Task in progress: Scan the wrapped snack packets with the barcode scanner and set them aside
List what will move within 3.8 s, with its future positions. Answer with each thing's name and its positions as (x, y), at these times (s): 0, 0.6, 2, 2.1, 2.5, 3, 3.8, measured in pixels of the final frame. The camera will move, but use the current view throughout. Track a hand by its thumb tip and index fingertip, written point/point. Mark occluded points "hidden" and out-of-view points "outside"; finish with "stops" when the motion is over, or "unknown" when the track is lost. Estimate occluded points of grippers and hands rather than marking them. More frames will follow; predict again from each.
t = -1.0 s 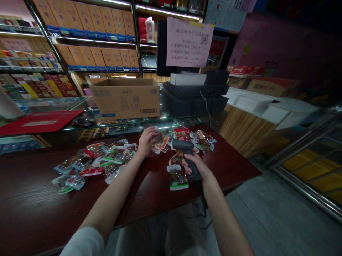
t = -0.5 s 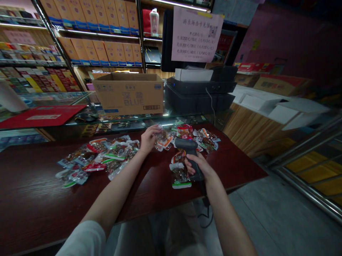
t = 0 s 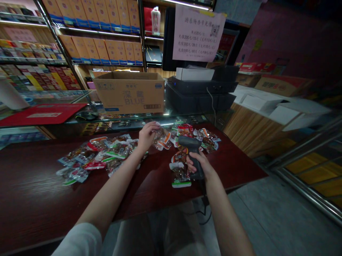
dark gray barcode scanner: (193, 151) (193, 148) (185, 138) (185, 138) (192, 152) (190, 161) (189, 164)
clear snack packet with orange stripe: (162, 138) (121, 150) hidden hidden hidden hidden hidden
clear snack packet with orange label: hidden hidden (159, 125) (157, 125) (152, 135) (160, 146) (159, 147)
left hand: (152, 133)/(159, 130) (124, 149)/(126, 143) (160, 122)/(160, 118) (156, 121)/(159, 118) (151, 139)/(157, 131) (153, 144)/(158, 145) (150, 143)/(148, 146)
right hand: (189, 153)/(186, 152) (189, 149)/(186, 148) (181, 138)/(180, 140) (182, 138)/(181, 141) (190, 153)/(185, 153) (187, 162)/(183, 160) (184, 165)/(181, 162)

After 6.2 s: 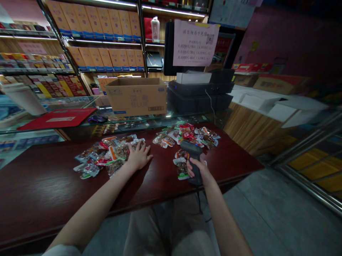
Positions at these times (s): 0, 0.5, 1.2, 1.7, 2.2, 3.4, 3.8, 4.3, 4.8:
dark gray barcode scanner: (194, 157) (200, 155) (197, 153) (195, 153) (188, 150) (185, 152) (185, 152) (191, 150) (191, 150)
clear snack packet with orange stripe: (167, 141) (167, 141) (165, 140) (159, 134) (156, 134) (159, 144) (160, 143) (134, 137) hidden
left hand: (152, 155)/(151, 147) (149, 155)/(145, 148) (163, 143)/(157, 136) (158, 133)/(158, 130) (155, 134)/(155, 129) (154, 133)/(166, 137) (157, 133)/(166, 138) (140, 137)/(137, 134) (140, 144)/(139, 142)
right hand: (189, 158)/(187, 157) (195, 156)/(192, 157) (193, 154)/(189, 153) (191, 154)/(189, 154) (185, 151)/(184, 152) (182, 154)/(181, 155) (182, 155)/(182, 156) (188, 151)/(186, 153) (188, 151)/(188, 154)

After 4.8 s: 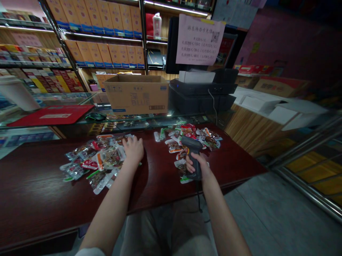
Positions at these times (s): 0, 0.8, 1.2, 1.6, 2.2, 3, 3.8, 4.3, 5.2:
dark gray barcode scanner: (194, 152) (194, 152) (193, 151) (194, 152) (193, 152) (190, 155) (191, 154) (196, 152) (212, 154)
clear snack packet with green stripe: (162, 135) (165, 132) (167, 132) (168, 129) (157, 145) (160, 146) (123, 140) hidden hidden
clear snack packet with orange stripe: (174, 146) (174, 146) (174, 146) (174, 146) (174, 146) (174, 146) (174, 146) (174, 146) (175, 138)
left hand: (140, 144)/(139, 142) (162, 137)/(158, 128) (166, 141)/(166, 132) (164, 132)/(164, 128) (161, 135)/(153, 141) (159, 135)/(157, 142) (130, 139)/(130, 133) (139, 155)/(135, 148) (176, 142)/(170, 137)
right hand: (191, 153)/(191, 157) (190, 152)/(190, 155) (190, 153)/(191, 158) (190, 153)/(190, 156) (189, 153)/(191, 156) (185, 158)/(187, 161) (187, 156)/(188, 158) (192, 153)/(192, 155) (208, 156)/(207, 158)

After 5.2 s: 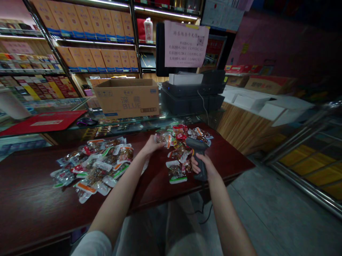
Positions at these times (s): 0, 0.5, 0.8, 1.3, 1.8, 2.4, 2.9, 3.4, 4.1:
dark gray barcode scanner: (199, 153) (184, 153) (184, 154) (184, 155) (185, 155) (184, 156) (188, 155) (197, 159) (191, 155)
clear snack packet with orange stripe: (163, 139) (155, 135) (156, 136) (157, 136) (131, 148) (121, 152) hidden hidden hidden
snack packet with green and white ends: (176, 172) (176, 172) (176, 172) (176, 172) (176, 172) (176, 172) (176, 172) (174, 167) (159, 139)
left hand: (167, 143)/(162, 139) (156, 137)/(154, 134) (157, 138)/(156, 135) (158, 138)/(155, 136) (133, 144)/(129, 144) (124, 156)/(123, 152) (160, 163)/(157, 156) (169, 164)/(170, 160) (160, 138)/(157, 135)
right hand: (196, 154)/(195, 157) (180, 155)/(178, 155) (180, 156)/(179, 157) (179, 157)/(178, 157) (180, 158)/(178, 156) (180, 158)/(181, 158) (184, 156)/(181, 154) (193, 162)/(189, 160) (187, 155)/(184, 154)

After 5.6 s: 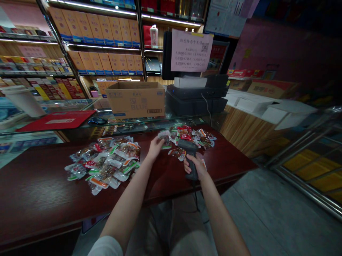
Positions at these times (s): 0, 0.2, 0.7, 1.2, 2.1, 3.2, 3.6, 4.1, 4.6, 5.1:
dark gray barcode scanner: (190, 154) (189, 154) (190, 154) (191, 154) (204, 152) (189, 151) (189, 151) (191, 151) (191, 151) (200, 148)
snack packet with green and white ends: (165, 139) (155, 143) (120, 143) hidden hidden hidden hidden hidden hidden hidden
brown snack packet with orange edge: (177, 153) (177, 153) (177, 153) (177, 153) (176, 140) (166, 136) (166, 137) (140, 144) (126, 145) hidden
left hand: (166, 139)/(165, 136) (154, 140)/(151, 136) (121, 145)/(116, 137) (128, 148)/(128, 148) (178, 138)/(178, 141) (160, 135)/(166, 134) (161, 135)/(166, 133) (137, 137)/(138, 136) (129, 145)/(131, 140) (138, 144)/(138, 142)
right hand: (186, 155)/(186, 156) (186, 155)/(185, 155) (185, 156)/(187, 159) (187, 156)/(189, 159) (200, 152)/(195, 151) (186, 153)/(184, 153) (186, 153)/(184, 154) (188, 152)/(188, 155) (187, 153)/(188, 155) (196, 149)/(194, 150)

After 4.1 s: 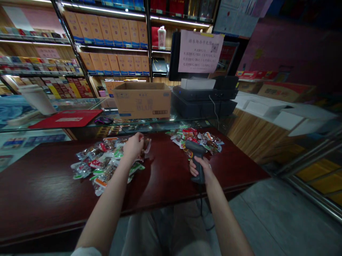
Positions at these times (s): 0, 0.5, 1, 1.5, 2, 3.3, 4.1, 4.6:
dark gray barcode scanner: (198, 156) (197, 156) (207, 153) (218, 155) (218, 157) (217, 160) (199, 154) (199, 156)
brown snack packet with orange edge: (144, 146) (131, 146) hidden hidden hidden hidden hidden hidden
red snack packet: (189, 134) (189, 134) (189, 134) (193, 137) (191, 141) (183, 148) (178, 146) (178, 147)
left hand: (142, 138)/(143, 137) (134, 146)/(136, 141) (142, 146)/(142, 143) (198, 152)/(193, 138) (190, 139)/(188, 142) (170, 131)/(189, 133) (163, 133)/(184, 134) (165, 133)/(184, 136)
right hand: (194, 157)/(194, 159) (193, 157)/(194, 160) (203, 154)/(201, 155) (215, 155)/(212, 155) (214, 158)/(211, 157) (213, 161)/(210, 159) (196, 155)/(193, 156) (196, 156)/(194, 158)

